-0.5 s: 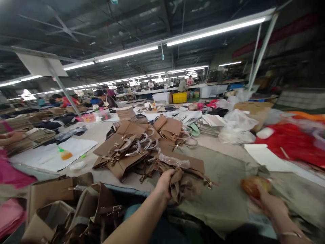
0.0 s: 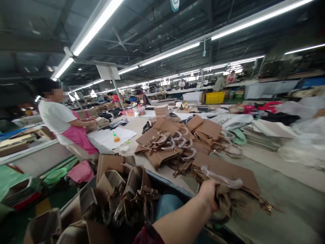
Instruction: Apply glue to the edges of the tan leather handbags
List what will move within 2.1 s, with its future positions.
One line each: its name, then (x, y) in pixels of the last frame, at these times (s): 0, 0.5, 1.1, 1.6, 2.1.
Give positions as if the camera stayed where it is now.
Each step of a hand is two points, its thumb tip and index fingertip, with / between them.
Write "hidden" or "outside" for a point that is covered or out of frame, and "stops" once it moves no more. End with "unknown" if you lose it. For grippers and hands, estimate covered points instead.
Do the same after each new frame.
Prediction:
crumpled olive-brown cloth: (232, 203) (227, 190) (238, 178) (238, 171) (242, 174)
tan leather handbag with wrapped handles: (226, 176) (218, 170) (225, 162) (226, 159) (229, 159)
left hand: (225, 178)/(232, 180) (230, 183)/(239, 184) (223, 177)/(235, 167) (235, 168)/(234, 163) (234, 167)/(249, 159)

